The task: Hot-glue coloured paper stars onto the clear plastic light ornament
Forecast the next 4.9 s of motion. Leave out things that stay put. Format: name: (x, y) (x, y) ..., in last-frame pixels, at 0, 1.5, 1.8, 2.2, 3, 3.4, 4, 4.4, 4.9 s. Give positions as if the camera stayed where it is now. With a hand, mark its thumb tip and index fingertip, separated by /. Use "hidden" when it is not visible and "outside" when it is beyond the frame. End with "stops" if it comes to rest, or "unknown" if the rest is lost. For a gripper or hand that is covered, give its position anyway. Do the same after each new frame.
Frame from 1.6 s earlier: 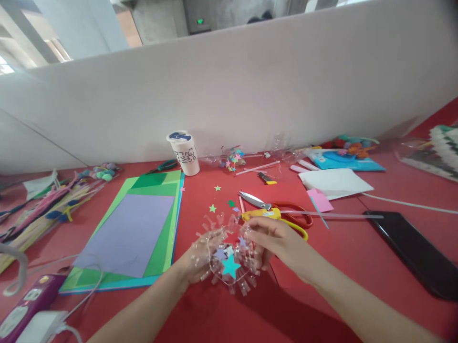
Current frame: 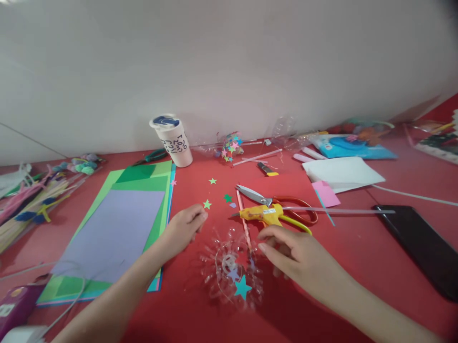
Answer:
yellow hot glue gun: (266, 214) (282, 206) (287, 203) (291, 199) (288, 201) (286, 200) (300, 193) (269, 180) (280, 175)
dark green paper star: (228, 198) hidden hidden (229, 201) hidden hidden (224, 198) (249, 212) (251, 218)
left hand: (206, 216)/(198, 226) (235, 202)/(237, 194) (234, 201)/(235, 193) (229, 201)/(229, 196) (230, 202)/(231, 194) (229, 207)/(226, 207) (221, 193)/(218, 199) (242, 206)/(240, 212) (248, 218)/(247, 225)
right hand: (263, 245)/(262, 249) (287, 222)/(289, 222) (291, 221)/(293, 221) (292, 217)/(290, 215) (291, 219)/(291, 216) (288, 218)/(287, 215) (292, 216)/(288, 209) (254, 212)/(261, 206) (260, 217)/(258, 206)

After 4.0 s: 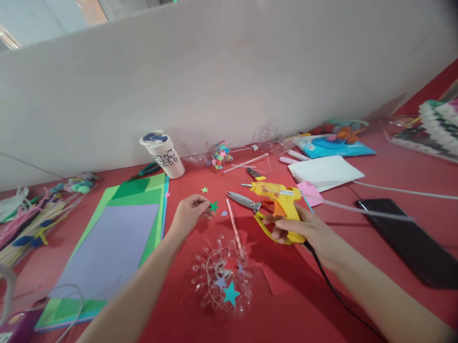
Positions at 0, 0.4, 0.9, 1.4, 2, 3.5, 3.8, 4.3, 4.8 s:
yellow hot glue gun: (281, 196) (249, 187) (256, 183) (262, 180) (275, 191) (268, 213) (268, 213) (269, 213) (266, 224)
dark green paper star: (213, 207) (232, 220) (233, 225) (238, 222) (204, 202) stops
left hand: (210, 202)/(209, 208) (226, 214)/(224, 219) (232, 225)/(230, 232) (241, 225)/(234, 222) (206, 207)/(198, 206) (201, 208)/(193, 206) (201, 209)/(193, 207) (202, 209)/(194, 207) (203, 212)/(199, 212)
right hand: (275, 219)/(273, 213) (237, 219)/(245, 212) (239, 224)/(239, 213) (240, 214)/(250, 206) (262, 223)/(257, 216) (251, 220)/(261, 235) (252, 220)/(262, 237) (252, 221)/(266, 239) (254, 232)/(258, 234)

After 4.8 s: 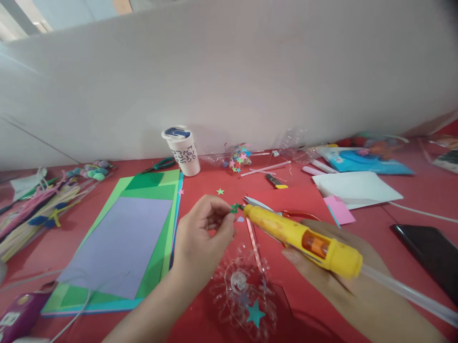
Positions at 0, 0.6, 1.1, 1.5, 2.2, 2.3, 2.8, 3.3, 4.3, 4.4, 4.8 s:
yellow hot glue gun: (304, 240) (286, 223) (286, 231) stops
dark green paper star: (234, 208) (255, 230) (280, 276) (291, 305) (282, 288) (281, 294) (269, 324) (264, 317) (250, 328) (250, 330) (250, 335)
left hand: (231, 217)/(228, 217) (253, 235)/(244, 227) (278, 281)/(266, 257) (286, 298)/(275, 270) (246, 298)/(251, 300) (240, 300)/(254, 301) (237, 310)/(248, 309) (225, 307)/(232, 301) (226, 315)/(239, 319) (226, 315)/(240, 320) (222, 312)/(239, 324)
right hand: (292, 248)/(293, 251) (282, 235)/(302, 251) (287, 269)/(277, 263) (297, 294)/(300, 310) (285, 279)/(291, 286) (284, 284)/(290, 293) (274, 306)/(279, 321) (271, 306)/(277, 325) (267, 321)/(258, 336) (266, 322)/(257, 337) unknown

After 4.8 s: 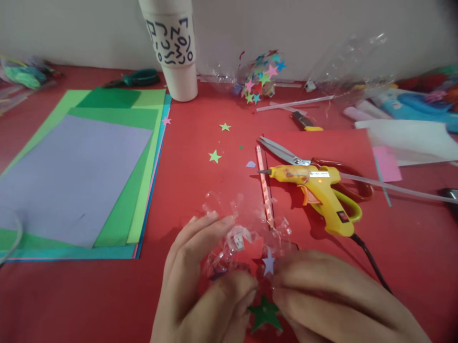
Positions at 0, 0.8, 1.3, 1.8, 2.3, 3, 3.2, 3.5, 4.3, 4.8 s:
clear plastic light ornament with stars: (247, 252) (245, 245) (245, 243) (245, 242) (242, 241) (241, 239) (241, 239) (240, 238) (242, 240) (253, 254)
dark green paper star: (265, 313) (262, 298) (261, 292) (259, 291) (256, 289) (255, 290) (255, 291) (255, 291) (253, 270) (262, 251)
left hand: (219, 276)/(245, 294) (220, 279)/(247, 291) (222, 275)/(245, 289) (228, 282)/(249, 293) (227, 279)/(248, 289) (228, 280)/(248, 289) (225, 281)/(248, 293) (227, 279)/(247, 292) (235, 282)/(249, 266) (226, 288)/(232, 266)

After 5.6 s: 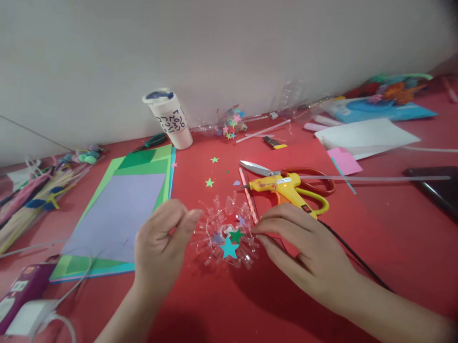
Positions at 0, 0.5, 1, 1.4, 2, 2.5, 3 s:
clear plastic light ornament with stars: (227, 233) (229, 234) (232, 234) (231, 234) (232, 238) (234, 229) (235, 224)
dark green paper star: (236, 236) (237, 236) (233, 244) (235, 248) (230, 247) (238, 233) (239, 220)
left hand: (192, 211)/(184, 236) (212, 231)/(213, 226) (215, 243)/(224, 235) (225, 257)/(236, 232) (220, 244)/(228, 228) (204, 227)/(210, 219) (231, 235)/(231, 222)
right hand: (268, 233)/(255, 239) (256, 233)/(252, 239) (265, 246)/(254, 251) (269, 233)/(259, 239) (262, 226)/(247, 216) (259, 218)/(250, 213) (257, 225)/(247, 219)

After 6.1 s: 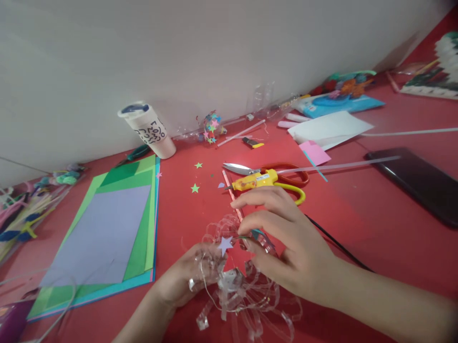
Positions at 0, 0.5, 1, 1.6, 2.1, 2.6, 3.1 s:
clear plastic light ornament with stars: (240, 281) (239, 276) (239, 275) (227, 267) stops
dark green paper star: hidden (239, 236) (239, 235) (218, 245) (216, 253) stops
left hand: (217, 277)/(220, 255) (217, 274)/(220, 256) (218, 276)/(223, 258) (211, 258)/(222, 245) (223, 256)/(231, 242) (221, 259)/(228, 244) (222, 265)/(227, 242)
right hand: (251, 235)/(245, 242) (249, 233)/(240, 239) (250, 233)/(241, 238) (281, 249)/(260, 257) (250, 251)/(239, 255) (257, 246)/(247, 253) (252, 251)/(242, 259)

